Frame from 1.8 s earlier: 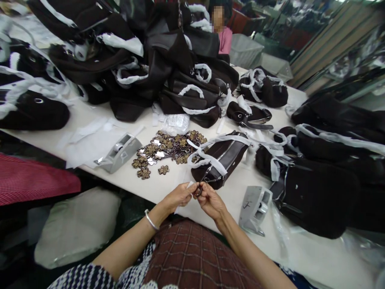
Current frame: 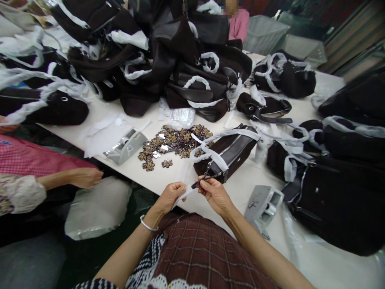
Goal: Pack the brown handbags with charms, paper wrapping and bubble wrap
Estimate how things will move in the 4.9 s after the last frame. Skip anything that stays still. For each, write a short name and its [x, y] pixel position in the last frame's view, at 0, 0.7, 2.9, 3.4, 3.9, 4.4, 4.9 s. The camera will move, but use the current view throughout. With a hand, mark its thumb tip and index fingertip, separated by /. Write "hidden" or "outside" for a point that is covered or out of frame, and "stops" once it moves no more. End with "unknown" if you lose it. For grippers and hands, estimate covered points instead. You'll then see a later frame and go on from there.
dark brown handbag with white-wrapped handles: [227, 153] [227, 153] [226, 151] [230, 150] [234, 149] [229, 153] [228, 155]
white wrapping paper strip: [183, 195] [185, 195] hidden hidden hidden [203, 172] [195, 178]
right hand: [201, 182]/[200, 178] [202, 184]/[200, 179] [205, 179]/[202, 167] unknown

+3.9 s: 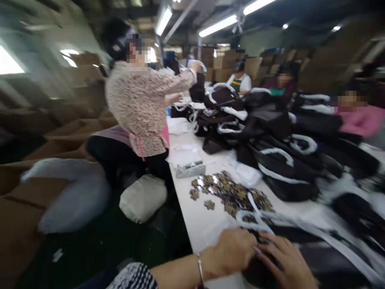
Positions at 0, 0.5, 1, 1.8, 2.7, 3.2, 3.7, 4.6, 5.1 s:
dark brown handbag with white-wrapped handles: [310, 258] [297, 255] [294, 257] [297, 257] [298, 257] [298, 257] [294, 256] [294, 259] [294, 259]
white wrapping paper strip: hidden [251, 246] [238, 243] [241, 245] [242, 249] [245, 251] [243, 246] [251, 250] [251, 251]
left hand: [255, 256]/[260, 253] [250, 245]/[248, 246] [238, 243]/[237, 245] [245, 252]/[243, 244] [250, 252]/[246, 243] [250, 256]/[243, 247] [246, 254]/[245, 258] [252, 259]/[243, 254] [252, 258]/[242, 252]
right hand: [259, 255]/[256, 251] [254, 254]/[252, 239] [252, 249]/[251, 253] [254, 250]/[249, 248] [257, 254]/[253, 254] [250, 253]/[252, 252] [248, 253]/[247, 249] outside outside

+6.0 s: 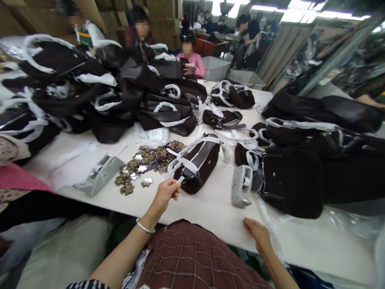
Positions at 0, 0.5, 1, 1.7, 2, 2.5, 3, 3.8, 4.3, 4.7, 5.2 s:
white wrapping paper strip: [179, 181] [149, 180] [146, 174] [150, 181] [143, 189] [144, 201] [149, 201] [149, 192] [153, 180] [143, 170] [143, 170]
right hand: [243, 212]/[244, 217] [179, 180]/[180, 186] [180, 183]/[181, 184] [180, 179]/[186, 185] [183, 188]/[185, 190] [177, 178]/[178, 182] [189, 191]/[183, 187] [181, 175]/[175, 179] [187, 171]/[180, 176] [211, 177]/[210, 179] [199, 161]/[205, 166]

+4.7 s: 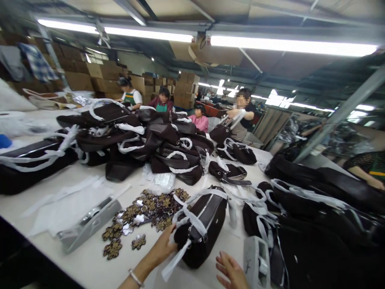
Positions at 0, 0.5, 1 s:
left hand: [179, 245]/[179, 225] [189, 258]/[193, 233] [188, 255]/[194, 239]
right hand: [222, 252]/[219, 255] [209, 225]/[213, 232] [213, 214]/[217, 225]

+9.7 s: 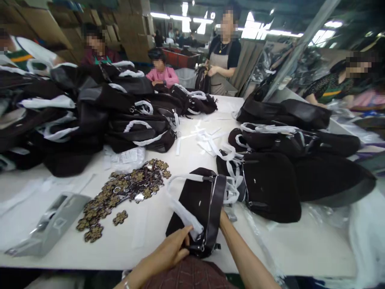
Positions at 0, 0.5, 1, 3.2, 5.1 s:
dark brown handbag with wrapped handles and leather strap: [197, 210] [188, 197] [191, 198] [186, 205] [173, 200]
left hand: [183, 252]/[191, 225] [206, 238]/[204, 206] [184, 216]/[187, 209] [185, 202]/[182, 196] [177, 212]/[189, 210]

